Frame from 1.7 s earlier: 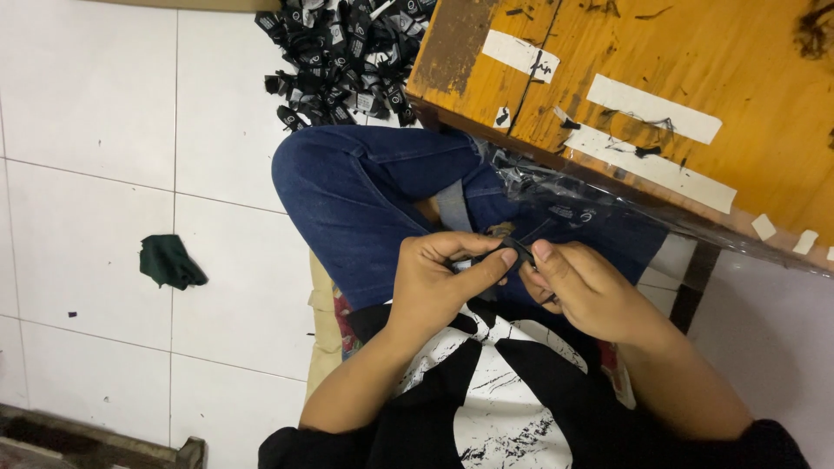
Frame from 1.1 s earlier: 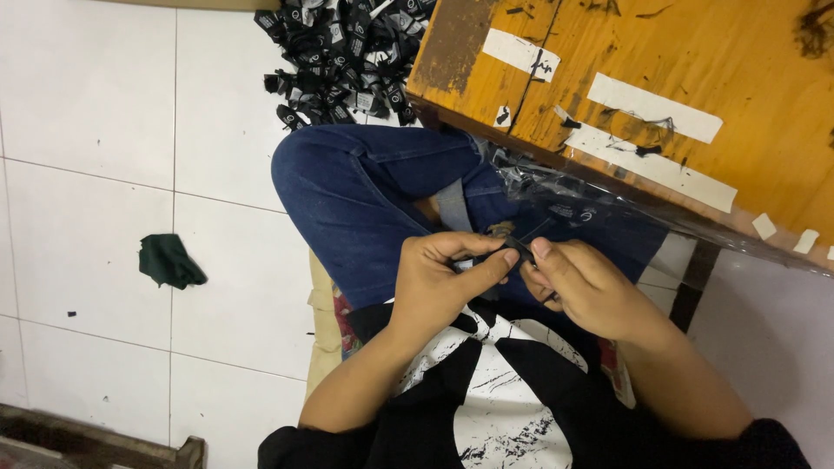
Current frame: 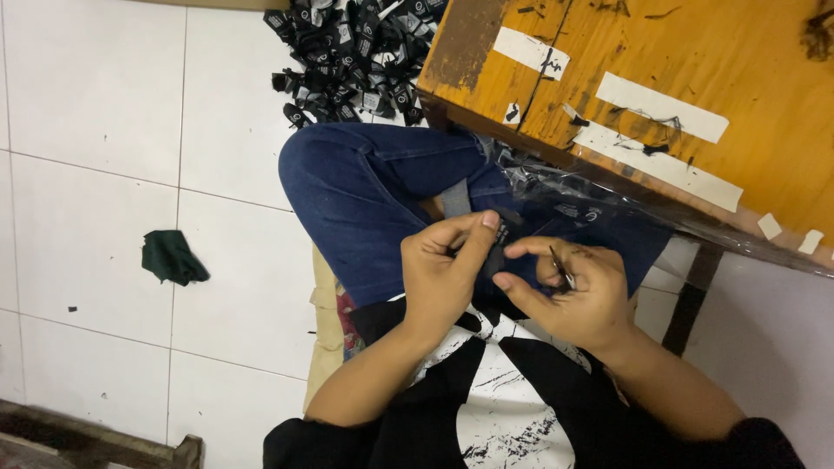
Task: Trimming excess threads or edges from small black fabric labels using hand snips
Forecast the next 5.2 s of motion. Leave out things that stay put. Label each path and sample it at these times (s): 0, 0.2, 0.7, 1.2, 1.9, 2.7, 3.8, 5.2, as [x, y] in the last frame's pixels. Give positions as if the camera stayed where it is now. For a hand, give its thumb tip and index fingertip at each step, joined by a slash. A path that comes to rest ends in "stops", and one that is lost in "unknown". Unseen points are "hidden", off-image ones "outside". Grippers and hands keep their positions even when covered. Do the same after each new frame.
black thread snips: [563, 271] [557, 270] [600, 238] [643, 226] [601, 239] [655, 227] [538, 250] [538, 252]
left hand: [493, 219]/[497, 216] [489, 213]/[494, 207] [531, 256]/[522, 221] [515, 249]/[515, 246] [542, 265]/[533, 256] [523, 253]/[519, 249] [520, 246]/[517, 237] [527, 253]/[524, 247]
right hand: [501, 273]/[512, 251] [500, 267]/[510, 252] [536, 254]/[539, 244] [596, 231]/[576, 231] [541, 238]/[541, 229] [601, 228]/[597, 227] [551, 239]/[543, 295] [547, 237]/[554, 294]

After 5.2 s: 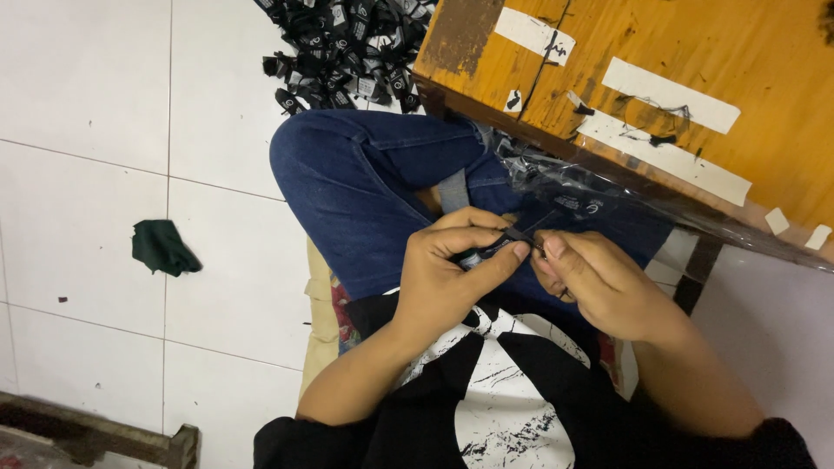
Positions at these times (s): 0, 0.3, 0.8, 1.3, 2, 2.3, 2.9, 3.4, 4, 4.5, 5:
black thread snips: [540, 249] [538, 247] [590, 253] [596, 251] [620, 221] [598, 227] [621, 237] [544, 247] stops
bunch of black fabric labels: [493, 246] [494, 244] [503, 244] [506, 234] [506, 252] [506, 251] [493, 244] stops
left hand: [528, 250]/[525, 244] [528, 250]/[525, 244] [496, 221]/[515, 233] [515, 242]/[498, 193] [536, 255]/[535, 248] [539, 258]/[539, 252] [519, 246]/[519, 237] [523, 244]/[517, 231] [518, 240]/[512, 231] stops
right hand: [549, 233]/[555, 293] [546, 229]/[552, 292] [539, 272]/[537, 255] [533, 247]/[537, 234] [564, 214]/[557, 214] [540, 235]/[543, 226] [616, 221]/[579, 251] [560, 235]/[551, 298] [546, 236]/[543, 293] stops

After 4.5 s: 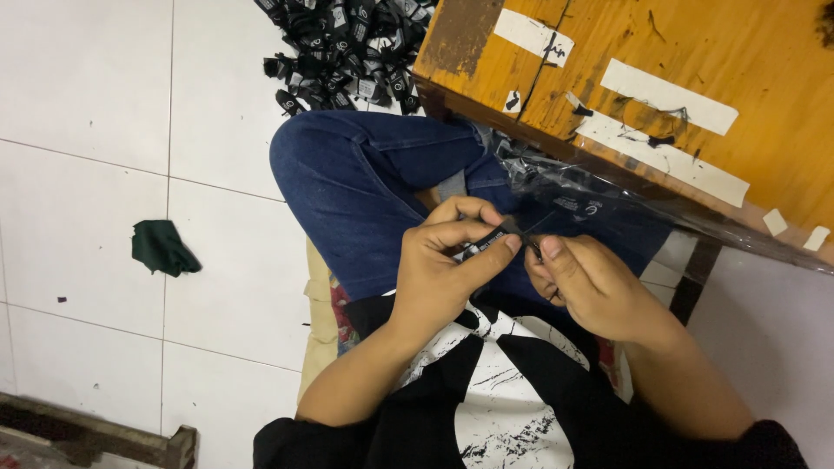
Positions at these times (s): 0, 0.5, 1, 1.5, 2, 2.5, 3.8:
left hand: [515, 240]/[512, 234] [517, 242]/[511, 235] [517, 242]/[510, 238] [518, 247]/[511, 241] [525, 251]/[518, 245] [522, 255]/[516, 249] [529, 259]/[523, 252]

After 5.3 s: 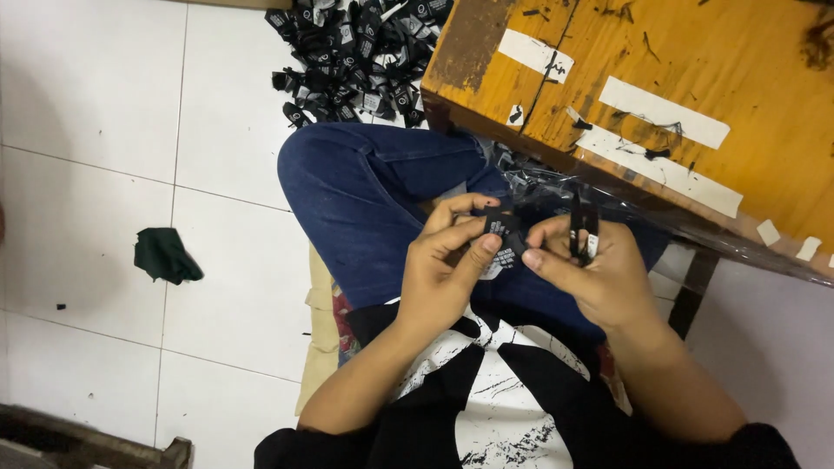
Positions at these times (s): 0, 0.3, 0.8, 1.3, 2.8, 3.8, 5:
black thread snips: [584, 233] [586, 222] [592, 244] [597, 238] [608, 3] outside outside
bunch of black fabric labels: [503, 240] [508, 242] [513, 256] [510, 247] [497, 31] outside outside
left hand: [499, 236]/[506, 218] [502, 245]/[509, 215] [494, 239]/[511, 239] [528, 266]/[524, 247] [522, 25]/[524, 10] outside outside
right hand: [524, 257]/[531, 246] [538, 245]/[535, 234] [531, 251]/[534, 237] [543, 241]/[540, 230] [560, 40]/[547, 40] outside/[530, 17] outside/[546, 19]

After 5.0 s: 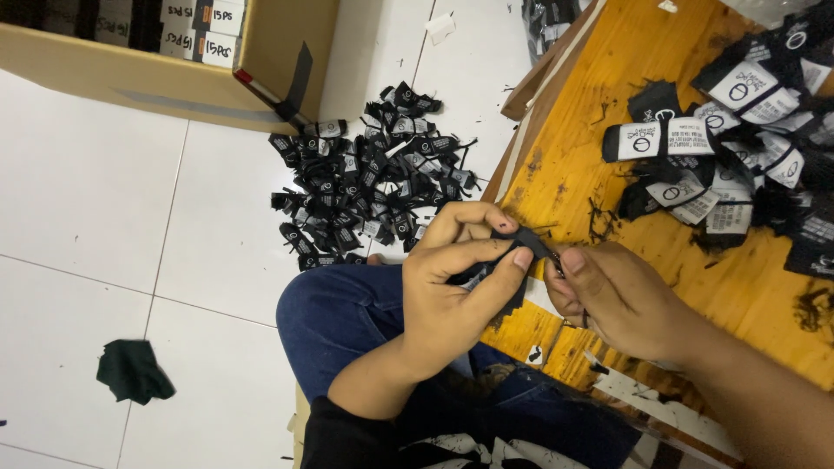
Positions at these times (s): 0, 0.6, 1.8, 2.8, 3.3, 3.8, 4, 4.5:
black thread snips: [559, 267] [560, 267] [559, 267] [560, 268] [562, 268] [566, 259] [591, 257] [598, 264]
bunch of black fabric labels: [502, 264] [501, 265] [505, 266] [508, 266] [510, 265] [512, 264] [516, 264] [519, 255]
right hand: [566, 259]/[569, 306] [570, 257]/[570, 307] [567, 259]/[575, 308] [569, 259]/[568, 307] [567, 257]/[569, 308] [576, 251]/[572, 303] [560, 299]/[559, 281] [531, 284]/[583, 306]

